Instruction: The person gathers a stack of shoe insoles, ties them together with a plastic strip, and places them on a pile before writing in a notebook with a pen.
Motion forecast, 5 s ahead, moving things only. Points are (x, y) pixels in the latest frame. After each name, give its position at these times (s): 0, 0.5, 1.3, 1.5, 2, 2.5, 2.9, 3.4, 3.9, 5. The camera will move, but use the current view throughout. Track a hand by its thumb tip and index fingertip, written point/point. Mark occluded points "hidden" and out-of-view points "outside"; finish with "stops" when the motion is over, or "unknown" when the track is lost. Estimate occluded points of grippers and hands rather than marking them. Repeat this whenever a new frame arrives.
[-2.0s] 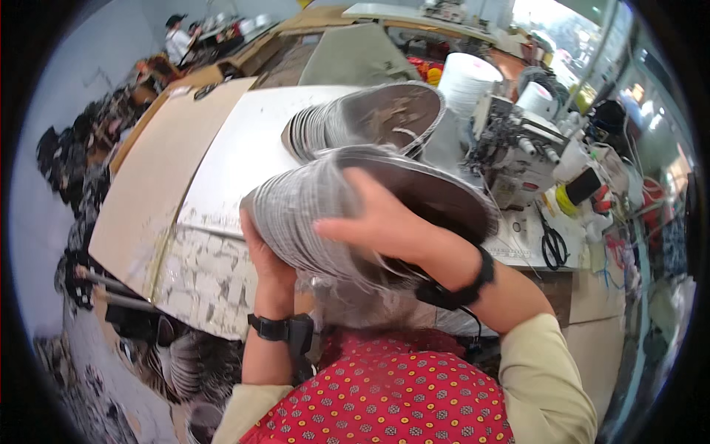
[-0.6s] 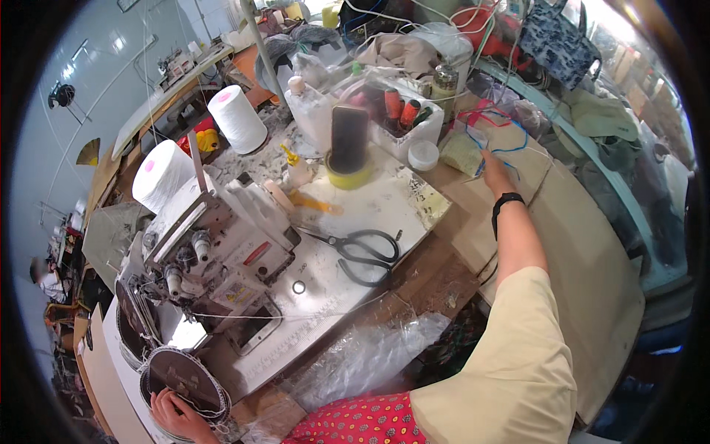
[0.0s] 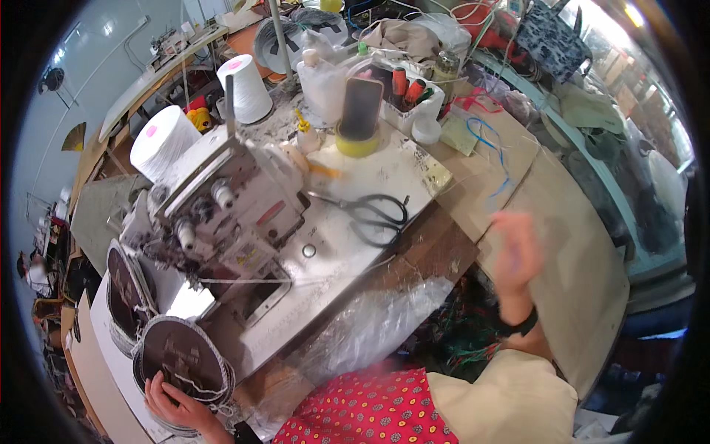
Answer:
stack of brown insoles: (182, 369) (183, 366) (183, 366) (183, 366) (183, 366) (183, 366) (183, 366) (187, 376) (183, 385) (256, 442)
stack of brown insoles: (128, 294) (128, 294) (128, 294) (128, 294) (128, 294) (128, 294) (128, 294) (128, 294) (128, 294) (150, 273)
blue plastic strip: (499, 161) (358, 339) (470, 225) (485, 243) (259, 385) (333, 327) (409, 257) (483, 174) stops
translucent white plastic strip: hidden hidden hidden hidden (302, 407) (219, 424) outside (134, 326) (164, 357) hidden
left hand: (161, 384)/(157, 377) (249, 433)/(231, 408) (280, 394)/(283, 390) (277, 392)/(281, 388) (277, 408)/(291, 382) (177, 435)/(208, 411) outside (164, 416)/(166, 403) (176, 396)/(173, 380) (139, 333)/(142, 323)
right hand: (506, 229)/(500, 221) outside (462, 180)/(465, 174) (484, 178)/(487, 177) (350, 403)/(347, 390) unknown

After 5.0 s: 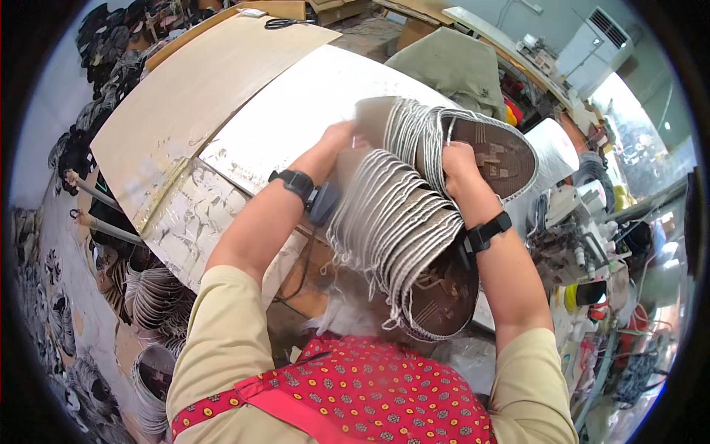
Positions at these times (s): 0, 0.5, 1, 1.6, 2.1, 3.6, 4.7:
stack of brown insoles: (444, 144) (396, 216) (410, 220) stops
translucent white plastic strip: hidden hidden (461, 244) (459, 313) (448, 301) (426, 271) (427, 308)
left hand: (351, 124)/(360, 126) (320, 261)/(333, 217) (279, 235)/(287, 221) (426, 314)/(427, 304) (438, 320)/(450, 309) (423, 284)/(424, 284) (411, 327)/(418, 322)
right hand: (434, 142)/(431, 143) (362, 235)/(355, 224) (473, 251)/(470, 254) (506, 311)/(490, 325) (448, 306)/(434, 308) (426, 293)/(432, 272) (433, 345)/(440, 341)

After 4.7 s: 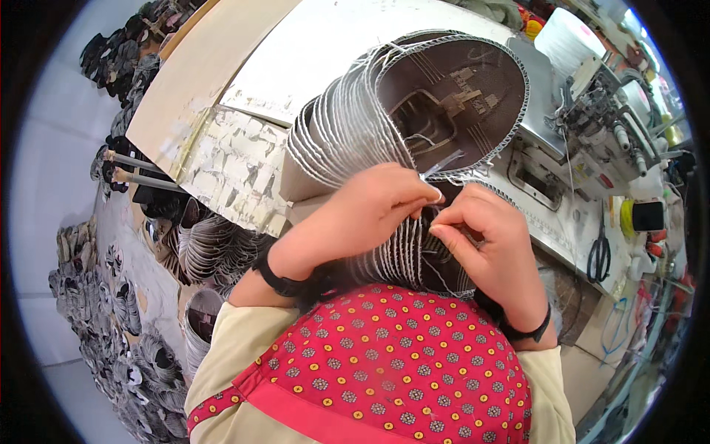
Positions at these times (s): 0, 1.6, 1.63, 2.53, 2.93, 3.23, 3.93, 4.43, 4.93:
stack of brown insoles: (410, 253) (223, 308) (219, 304) (212, 243) hidden hidden hidden hidden hidden
stack of brown insoles: (405, 111) (141, 238) (138, 246) (176, 257) hidden hidden hidden hidden hidden
translucent white plastic strip: (435, 183) (152, 270) (151, 265) hidden hidden hidden hidden hidden hidden
black scissors: (599, 253) (599, 253) (599, 253) (599, 253) (599, 253) (599, 253) (598, 253) (617, 261) (603, 249)
left hand: (420, 208)/(428, 202) (159, 297)/(151, 308) (156, 299)/(151, 311) (206, 258)/(205, 262) (177, 262)/(181, 259) (131, 228)/(117, 226) (243, 334)/(152, 355) (512, 435)/outside (510, 273)/(549, 235)
right hand: (446, 230)/(454, 224) (417, 227)/(391, 180) (416, 222)/(392, 180) (463, 210)/(457, 195) (470, 239)/(471, 224) (555, 250)/(556, 249) (589, 263)/(607, 256) (611, 266)/(619, 264) (581, 267)/(599, 263)

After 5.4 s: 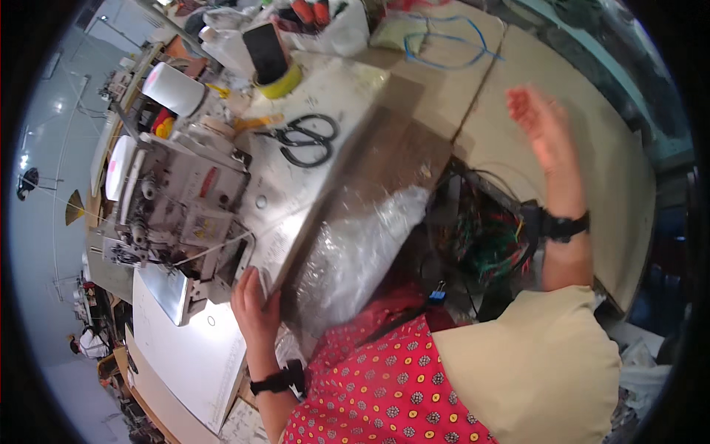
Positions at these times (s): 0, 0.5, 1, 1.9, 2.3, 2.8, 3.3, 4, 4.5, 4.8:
yellow tape roll: (281, 82) (281, 82) (281, 82) (281, 82) (281, 82) (276, 89) (279, 92) (284, 82) (279, 70) (273, 62)
black smartphone: (266, 52) (266, 52) (266, 52) (266, 52) (266, 52) (278, 53) (281, 55) (281, 43) (276, 28) (271, 19)
left hand: (274, 295)/(256, 273) (273, 291)/(260, 267) (269, 287)/(258, 265) (278, 297)/(264, 276) (289, 296)/(270, 271) (293, 296)/(277, 268) (294, 299)/(278, 269) (291, 294)/(275, 265) (302, 184)/(299, 154) (306, 94)/(303, 92)
right hand: (526, 90)/(514, 94) (516, 198)/(523, 166) (509, 204)/(520, 171) (310, 144)/(299, 131) (287, 125)/(285, 123) (294, 97)/(280, 85) (300, 88)/(298, 86) (303, 80)/(294, 73) (300, 63)/(290, 56) (293, 57)/(283, 51)

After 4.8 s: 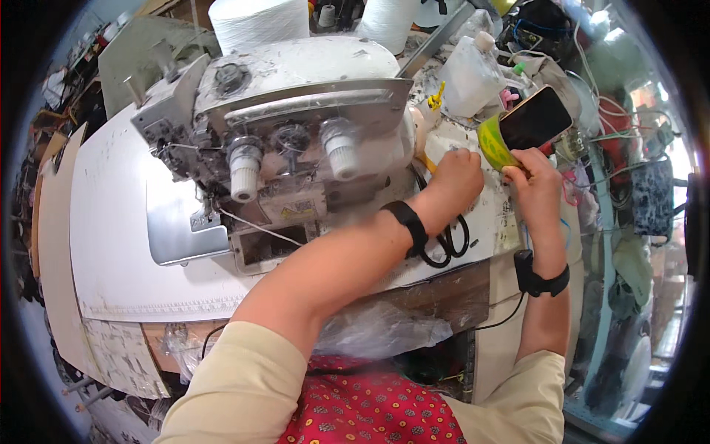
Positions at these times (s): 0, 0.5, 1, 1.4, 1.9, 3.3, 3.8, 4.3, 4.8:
yellow tape roll: (494, 144) (474, 150) (470, 156) hidden hidden hidden hidden hidden hidden
black smartphone: (534, 120) (509, 121) (502, 129) hidden hidden hidden hidden hidden hidden
left hand: (469, 182)/(467, 176) (466, 218)/(464, 212) (474, 216)/(470, 212) (360, 367)/(361, 358) (156, 408)/(153, 404) outside outside outside outside
right hand: (510, 168)/(514, 156) (487, 169)/(490, 157) (481, 174)/(482, 157) (372, 301)/(370, 282) (135, 392)/(146, 393) outside (197, 442)/(193, 438) outside outside

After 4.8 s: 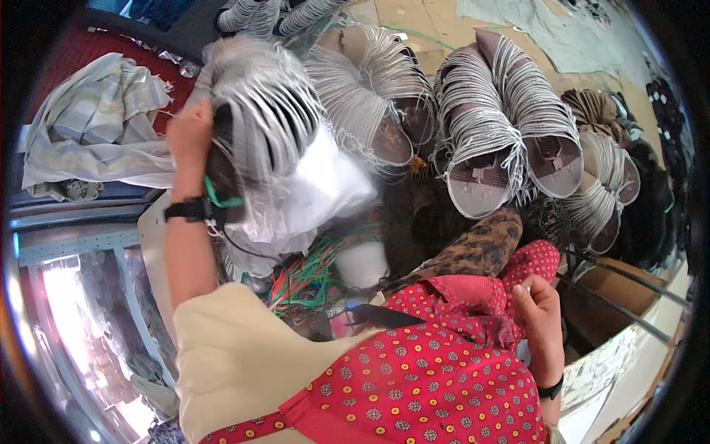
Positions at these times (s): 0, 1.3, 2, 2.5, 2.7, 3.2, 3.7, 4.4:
insole bundle with green tie: (257, 117) (295, 137) stops
tied bundle of brown insoles: (368, 94) (368, 94) (355, 90) (336, 60) (220, 91) (277, 141) (258, 136) (258, 136)
small white chalk piece: hidden (491, 215) (498, 197) (545, 105) (563, 106) (525, 186) (518, 200) (494, 199)
left hand: (215, 107)/(207, 110) (318, 120)/(312, 113) (364, 107)/(364, 109) (282, 6)/(284, 8) (191, 82)/(198, 76) (249, 179)/(234, 183) (329, 196)/(339, 183) (424, 154)/(424, 157)
right hand: (521, 286)/(525, 300) (494, 207)/(490, 205) (490, 191)/(486, 187) (526, 94)/(522, 99) (542, 91)/(531, 90) (503, 179)/(500, 184) (504, 197)/(502, 198) (482, 197)/(483, 195)

